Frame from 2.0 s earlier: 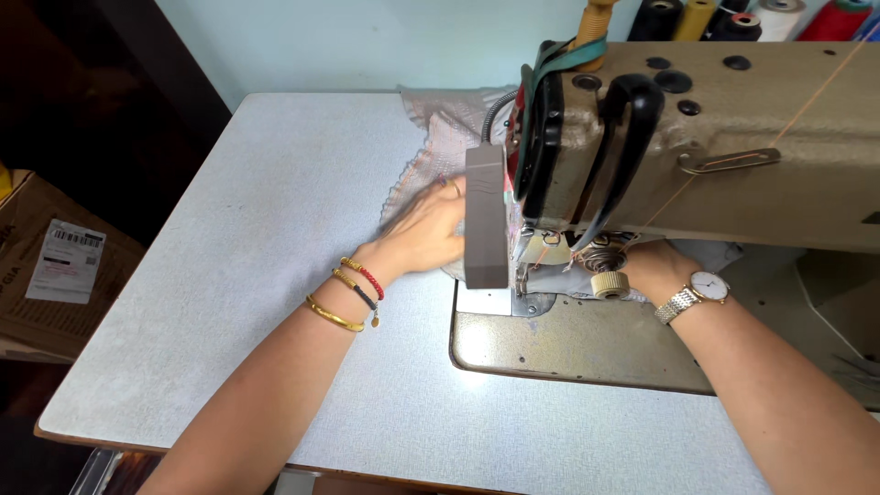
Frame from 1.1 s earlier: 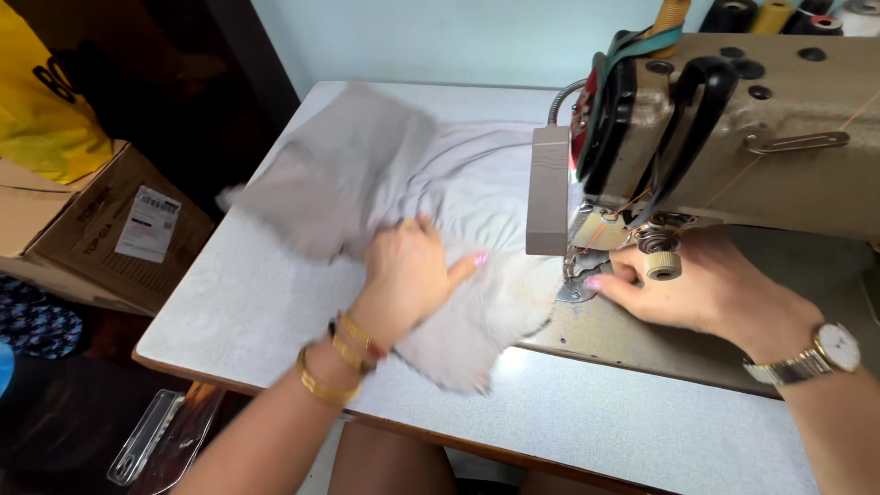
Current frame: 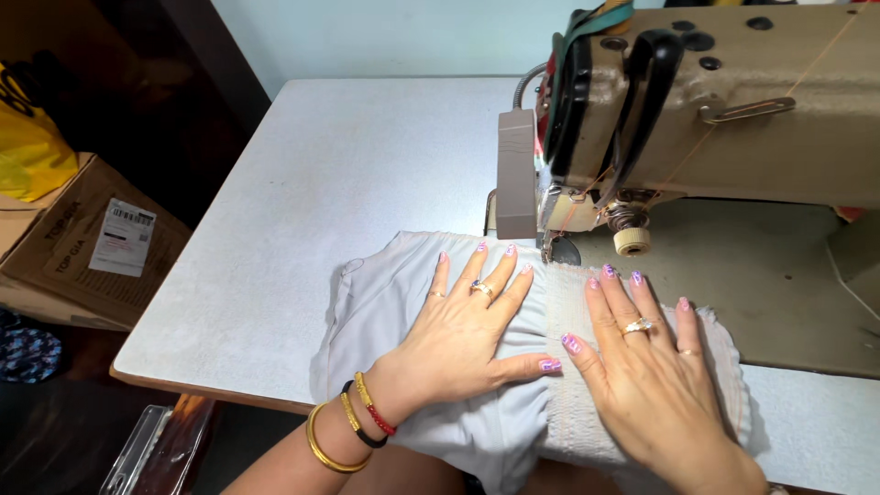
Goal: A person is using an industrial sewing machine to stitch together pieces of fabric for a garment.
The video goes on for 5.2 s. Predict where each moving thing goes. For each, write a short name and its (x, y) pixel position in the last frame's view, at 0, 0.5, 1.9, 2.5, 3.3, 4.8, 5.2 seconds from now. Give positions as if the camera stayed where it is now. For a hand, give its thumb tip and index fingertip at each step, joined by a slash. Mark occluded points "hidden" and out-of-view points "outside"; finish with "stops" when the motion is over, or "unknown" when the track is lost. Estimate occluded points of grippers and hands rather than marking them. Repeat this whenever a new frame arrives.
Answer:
light gray garment with shirred waistband: (516, 392) (520, 402) (523, 364) (523, 335) (520, 322) (521, 293) (519, 287)
left hand: (554, 367)/(528, 270) (555, 369)/(517, 263) (527, 293)/(533, 210) (528, 256)/(540, 183) (534, 331)/(524, 258) (525, 253)/(538, 204) (527, 220)/(528, 170)
right hand: (573, 353)/(592, 284) (584, 344)/(593, 282) (585, 278)/(591, 239) (581, 242)/(583, 216) (583, 306)/(597, 245) (589, 238)/(585, 199) (576, 209)/(590, 214)

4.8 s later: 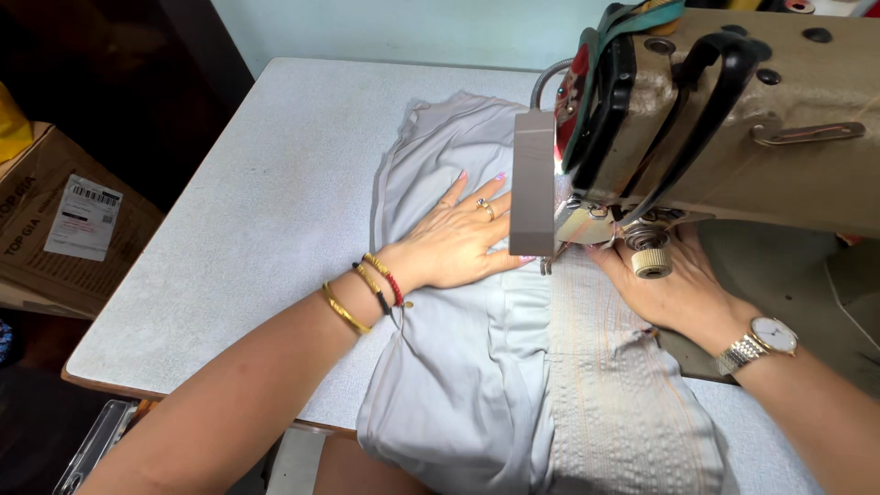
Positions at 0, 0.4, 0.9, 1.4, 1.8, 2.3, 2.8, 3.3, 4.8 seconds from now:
light gray garment with shirred waistband: (520, 302) (519, 297) (523, 301) (524, 298) (523, 283) (514, 278) (507, 264) (498, 251) (500, 216)
left hand: (527, 261)/(542, 209) (531, 227)/(534, 173) (526, 340)/(526, 275) (524, 316)/(529, 262) (521, 292)/(532, 251) (523, 264)/(544, 231) (532, 236)/(551, 206) (541, 337)/(534, 269) (521, 258)/(546, 220)
right hand: (594, 248)/(590, 205) (584, 218)/(597, 223) (582, 329)/(590, 269) (587, 316)/(591, 255) (587, 300)/(594, 247) (590, 272)/(608, 264) (575, 230)/(592, 221) (567, 325)/(575, 262) (582, 272)/(583, 240)

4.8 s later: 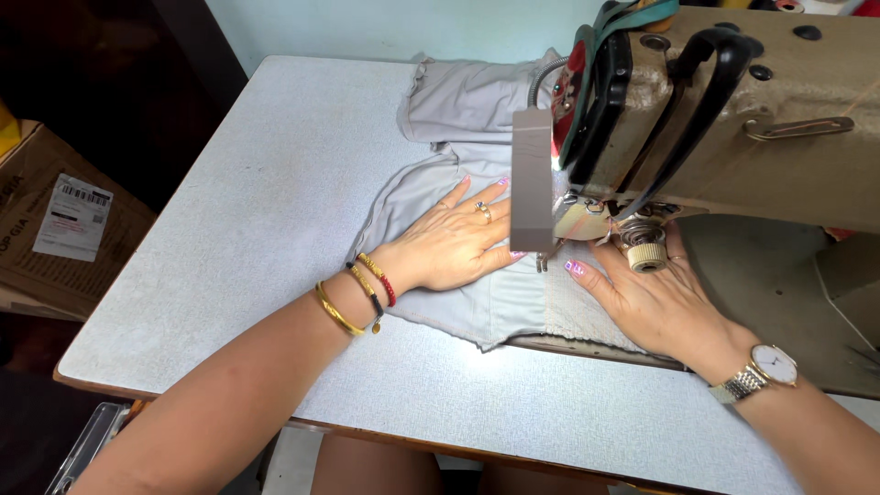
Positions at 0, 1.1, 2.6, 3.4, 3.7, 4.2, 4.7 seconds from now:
light gray garment with shirred waistband: (498, 213) (491, 192) (494, 169) (443, 347) (534, 382) (555, 395) (564, 402)
left hand: (519, 255)/(543, 217) (513, 294)/(530, 238) (510, 174)/(509, 155) (493, 372)/(432, 395) (519, 378)/(465, 374) (535, 363)/(530, 285) (548, 365)/(526, 278)
right hand: (579, 269)/(580, 237) (575, 261)/(587, 240) (672, 184)/(666, 178) (577, 321)/(623, 293) (610, 288)/(664, 270) (567, 358)/(582, 286) (581, 348)/(581, 280)

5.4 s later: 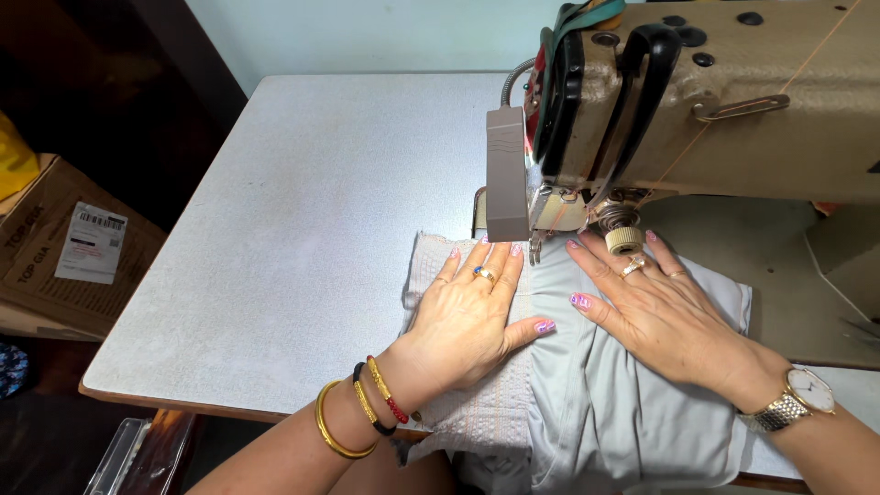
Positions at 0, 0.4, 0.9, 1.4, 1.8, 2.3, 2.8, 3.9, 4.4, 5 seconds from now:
light gray garment with shirred waistband: (567, 378) (571, 366) (568, 350) (567, 344) (560, 348) (561, 342) (562, 333) (560, 336) (559, 329) (556, 317)
left hand: (548, 325)/(517, 249) (547, 307)/(522, 226) (545, 282)/(526, 209) (543, 293)/(507, 249) (539, 352)/(517, 276) (541, 339)/(518, 260) (541, 308)/(523, 238) (542, 345)/(520, 272) (543, 337)/(520, 263) (541, 303)/(531, 222)
right hand: (583, 309)/(571, 247) (586, 291)/(572, 236) (583, 264)/(581, 243) (581, 251)/(580, 240) (566, 338)/(569, 275) (577, 316)/(569, 256) (577, 289)/(568, 233) (563, 331)/(559, 269) (572, 314)/(561, 257) (568, 277)/(560, 234)

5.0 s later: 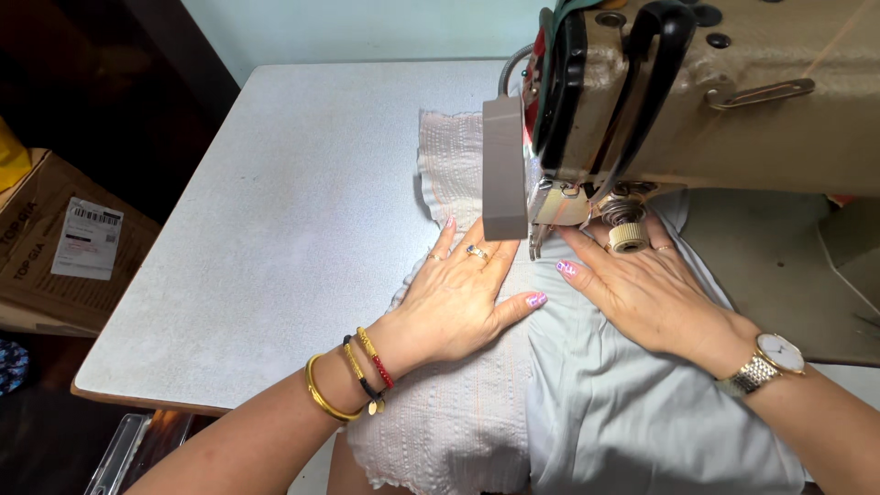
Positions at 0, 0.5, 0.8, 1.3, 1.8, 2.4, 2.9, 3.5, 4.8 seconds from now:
light gray garment with shirred waistband: (557, 313) (566, 300) (563, 303) (559, 297) (557, 280) (560, 266) (560, 268) (557, 257) (530, 197)
left hand: (541, 300)/(530, 216) (545, 271)/(528, 199) (539, 330)/(523, 262) (538, 344)/(517, 263) (540, 317)/(517, 243) (539, 272)/(523, 207) (541, 322)/(520, 252) (533, 349)/(516, 237) (541, 280)/(531, 178)
right hand: (569, 272)/(561, 228) (549, 231)/(560, 225) (545, 308)/(550, 249) (566, 320)/(560, 255) (572, 294)/(561, 235) (558, 238)/(562, 227) (548, 309)/(562, 257) (563, 298)/(563, 243) (545, 186)/(569, 186)

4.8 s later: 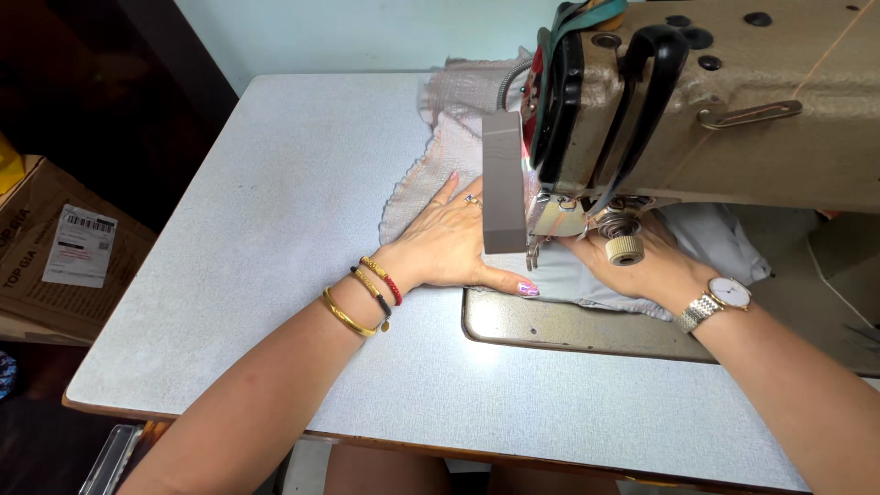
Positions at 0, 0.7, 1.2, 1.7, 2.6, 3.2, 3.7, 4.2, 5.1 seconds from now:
light gray garment with shirred waistband: (529, 213) (480, 171) (470, 165) (354, 268) (488, 398) (526, 412) (527, 410) (524, 381) (518, 359)
left hand: (541, 296)/(530, 194) (524, 262)/(512, 174) (477, 165)/(480, 135) (445, 296)/(379, 312) (533, 362)/(519, 273) (556, 372)/(514, 277) (554, 375)/(514, 272) (539, 346)/(520, 241) (526, 291)/(521, 212)
right hand: (544, 203)/(568, 201) (626, 240)/(643, 240) (672, 196)/(695, 202) (606, 232)/(640, 243) (538, 374)/(566, 297) (586, 364)/(578, 291) (587, 356)/(579, 285) (587, 328)/(576, 262) (575, 272)/(594, 271)

